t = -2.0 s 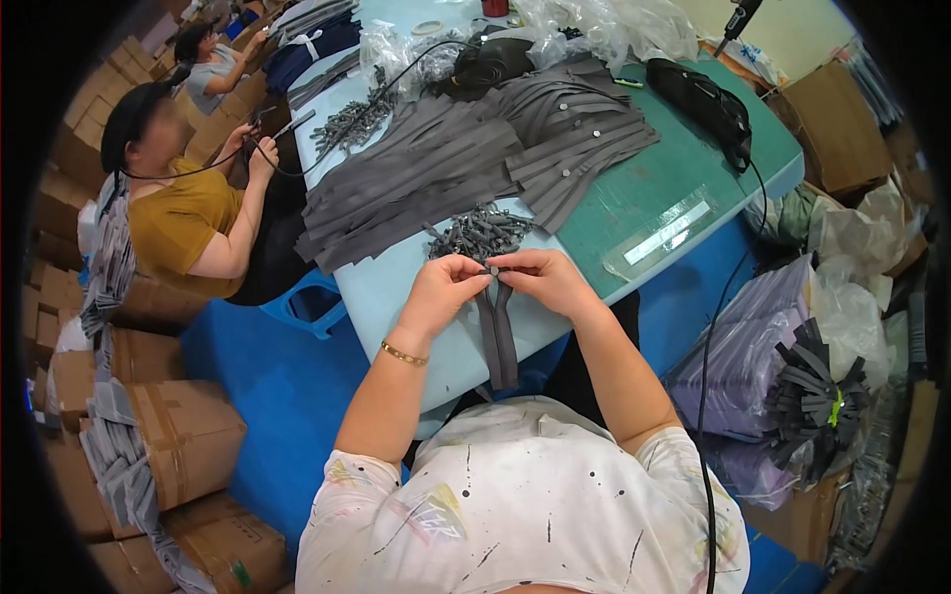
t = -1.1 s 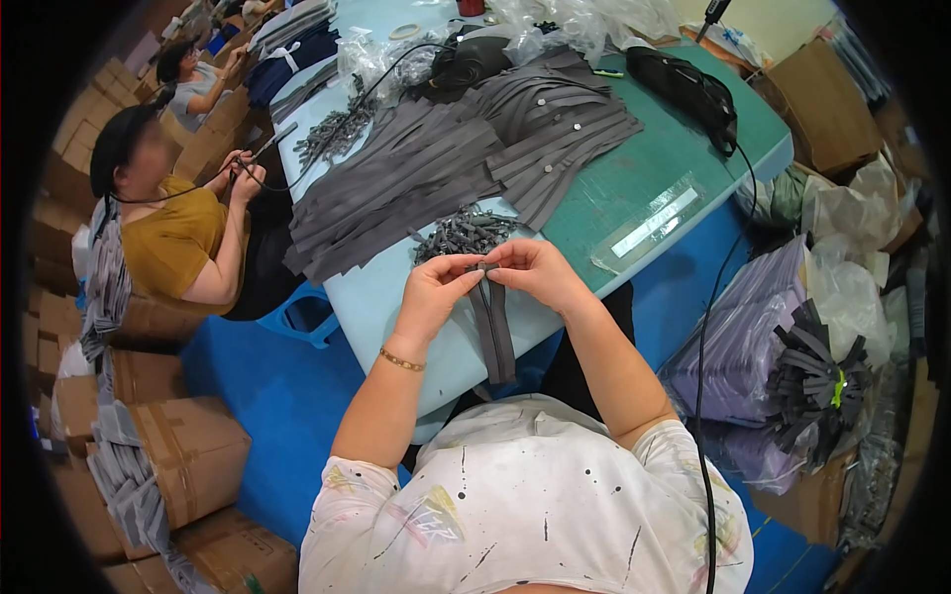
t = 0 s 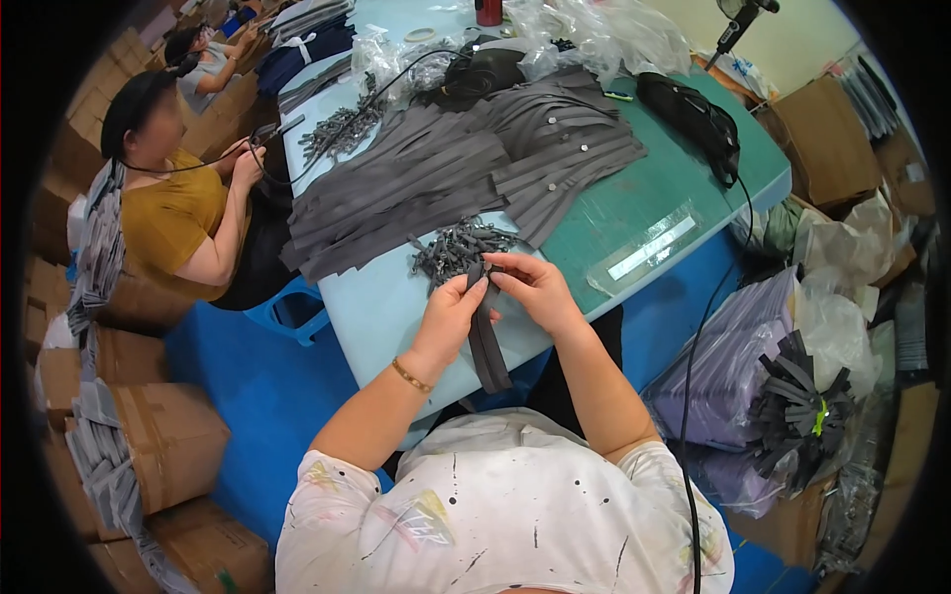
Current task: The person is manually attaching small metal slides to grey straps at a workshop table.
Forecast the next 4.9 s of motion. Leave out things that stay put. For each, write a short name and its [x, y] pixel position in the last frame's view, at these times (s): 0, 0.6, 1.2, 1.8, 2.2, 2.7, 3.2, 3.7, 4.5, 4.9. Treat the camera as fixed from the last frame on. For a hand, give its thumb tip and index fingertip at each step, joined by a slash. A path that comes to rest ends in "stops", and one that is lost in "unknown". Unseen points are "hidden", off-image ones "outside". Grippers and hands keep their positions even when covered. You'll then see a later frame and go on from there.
grey zipper strap: [484, 334] [482, 337] [476, 342] [476, 343] [469, 343] [466, 348] [467, 337] [480, 331] [480, 334] [487, 332]
left hand: [482, 280]/[494, 285] [485, 283]/[497, 290] [487, 285]/[498, 284] [486, 288]/[493, 285] [484, 282]/[485, 279] [484, 286]/[486, 282] [475, 278]/[471, 268] [467, 270]/[468, 249] [479, 281]/[482, 261] [485, 285]/[484, 260]

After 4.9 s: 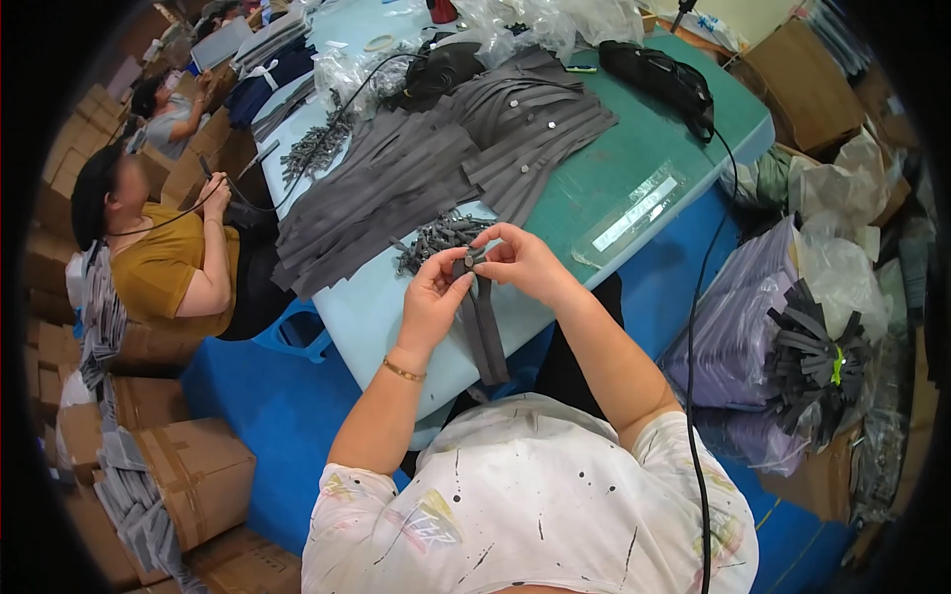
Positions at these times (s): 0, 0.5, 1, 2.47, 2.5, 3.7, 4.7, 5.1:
grey zipper strap: [480, 322] [486, 321] [487, 323] [485, 327] [485, 327] [480, 332] [477, 341] [475, 342]
left hand: [470, 276]/[466, 252] [466, 273]/[466, 267] [467, 272]/[470, 267] [475, 276]/[487, 285] [475, 276]/[487, 285] unknown

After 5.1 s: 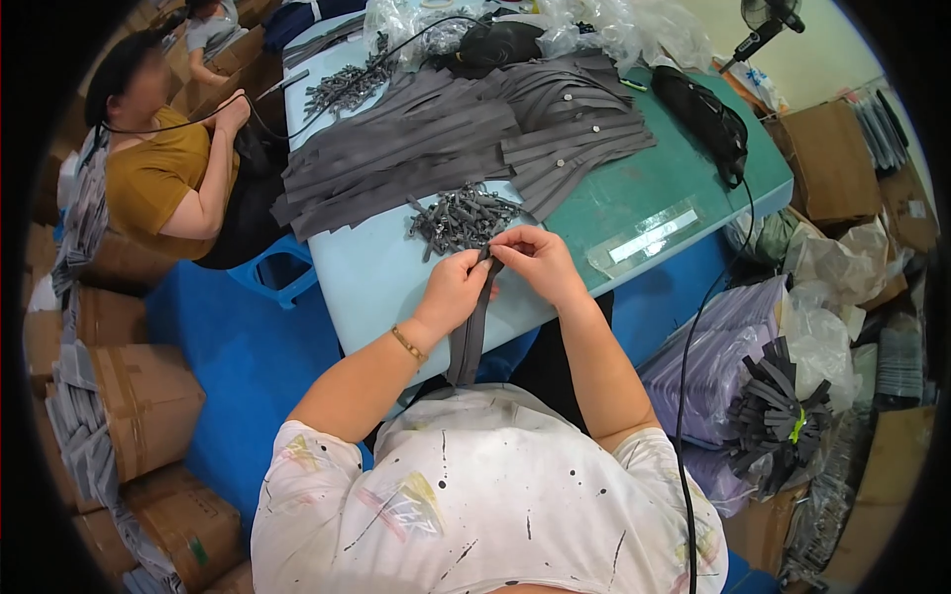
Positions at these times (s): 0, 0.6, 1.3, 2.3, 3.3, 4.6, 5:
grey zipper strap: [471, 322] [474, 324] [471, 321] [474, 310] [512, 274] hidden hidden
left hand: [488, 260]/[494, 271] [490, 263]/[499, 270] [489, 263]/[498, 270] [493, 253]/[495, 252] [510, 275]/[509, 290] [399, 150]/[392, 139] [400, 144]/[394, 138]
right hand: [496, 252]/[493, 244] [495, 252]/[493, 247] [496, 258]/[494, 251] [497, 251]/[494, 246] [577, 198]/[568, 197] [542, 205]/[545, 191] [513, 222]/[511, 209]

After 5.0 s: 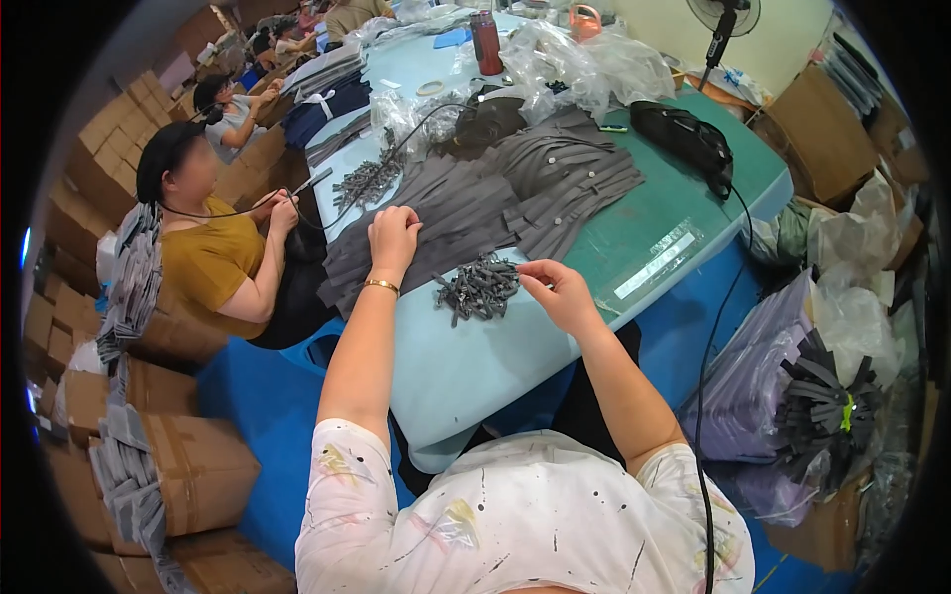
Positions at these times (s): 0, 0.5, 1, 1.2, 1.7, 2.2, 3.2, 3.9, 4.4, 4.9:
grey zipper strap: [423, 227] [468, 274] [475, 401] [471, 422] [476, 409] [479, 370] [480, 374] [490, 363] [482, 367] [481, 367]
left hand: [419, 228]/[413, 223] [436, 301]/[438, 295] [467, 342]/[470, 340] [491, 375]/[490, 363] [475, 372]/[479, 360] [469, 317]/[474, 310] [475, 323]/[477, 317] [451, 303]/[454, 287] [463, 310]/[466, 293] [466, 311]/[470, 291]
right hand: [523, 281]/[521, 270] [495, 245]/[485, 225] [488, 348]/[486, 341] [506, 370]/[504, 362] [487, 351]/[484, 356] [490, 302]/[491, 291] [491, 307]/[485, 300] [489, 298]/[489, 291] [477, 306]/[477, 305] [478, 307]/[478, 306]

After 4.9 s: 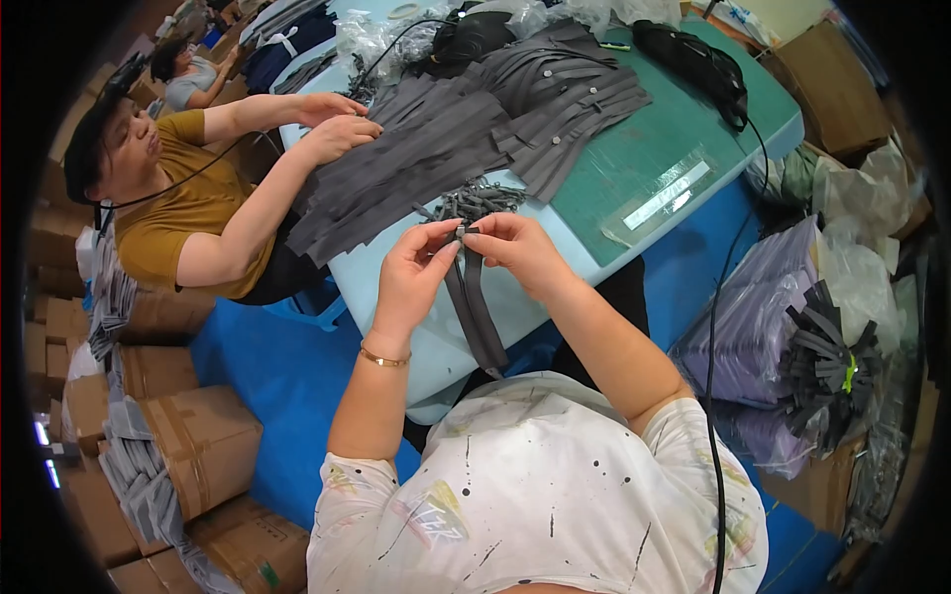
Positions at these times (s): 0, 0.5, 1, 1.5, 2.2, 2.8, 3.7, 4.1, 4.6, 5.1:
grey zipper strap: [474, 309] [482, 311] [486, 312] [486, 311] [488, 311] [485, 316] [483, 323] [484, 320] [490, 318] [508, 276]
small metal slider: [461, 232] [465, 237] [475, 239] [476, 243] [475, 243] [478, 248] [481, 257] [485, 252] hidden hidden
left hand: [454, 245]/[457, 223] [457, 246]/[457, 242] [469, 256]/[470, 248] [469, 258]/[472, 248] [478, 264]/[485, 262] [480, 263]/[491, 263] [486, 270]/[489, 270] [487, 270]/[492, 270] [494, 271]/[497, 267] [517, 256]/[520, 264]
right hand: [467, 240]/[467, 238] [475, 246]/[469, 230] [482, 249]/[472, 232] [484, 254]/[471, 236] [484, 254]/[471, 235] [489, 258]/[474, 239] [492, 259]/[485, 252] [490, 261]/[488, 252] [496, 260]/[493, 257] [536, 212]/[533, 231]

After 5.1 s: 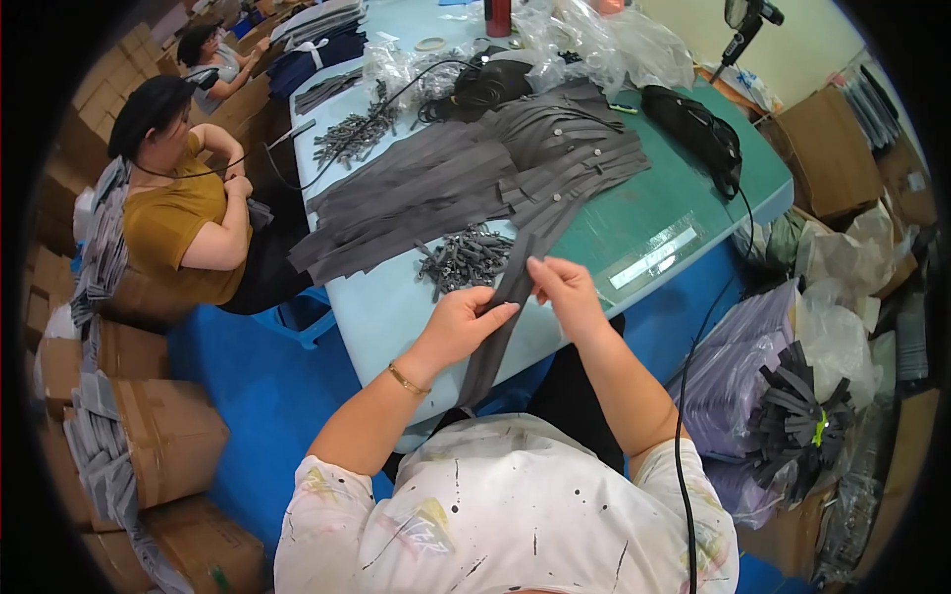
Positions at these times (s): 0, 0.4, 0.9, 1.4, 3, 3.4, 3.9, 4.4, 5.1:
grey zipper strap: [499, 322] [506, 306] [569, 207] hidden hidden hidden hidden hidden hidden
grey zipper strap: hidden hidden [422, 213] [432, 228] [483, 301] [440, 350] [476, 379] [473, 374] [455, 344]
left hand: [511, 304]/[512, 312] [515, 293]/[513, 295] [421, 234]/[414, 228] [409, 253]/[408, 245] [390, 333]/[392, 332] [378, 301]/[375, 294] [461, 346]/[458, 338] [462, 350]/[460, 345] [438, 282]/[442, 280]
right hand: [532, 266]/[527, 282] [517, 262]/[516, 282] [593, 164]/[605, 158] [457, 234]/[453, 232] [595, 259]/[594, 250] [541, 397]/[531, 368] [474, 332]/[467, 321] [473, 329]/[469, 324] [468, 264]/[471, 253]

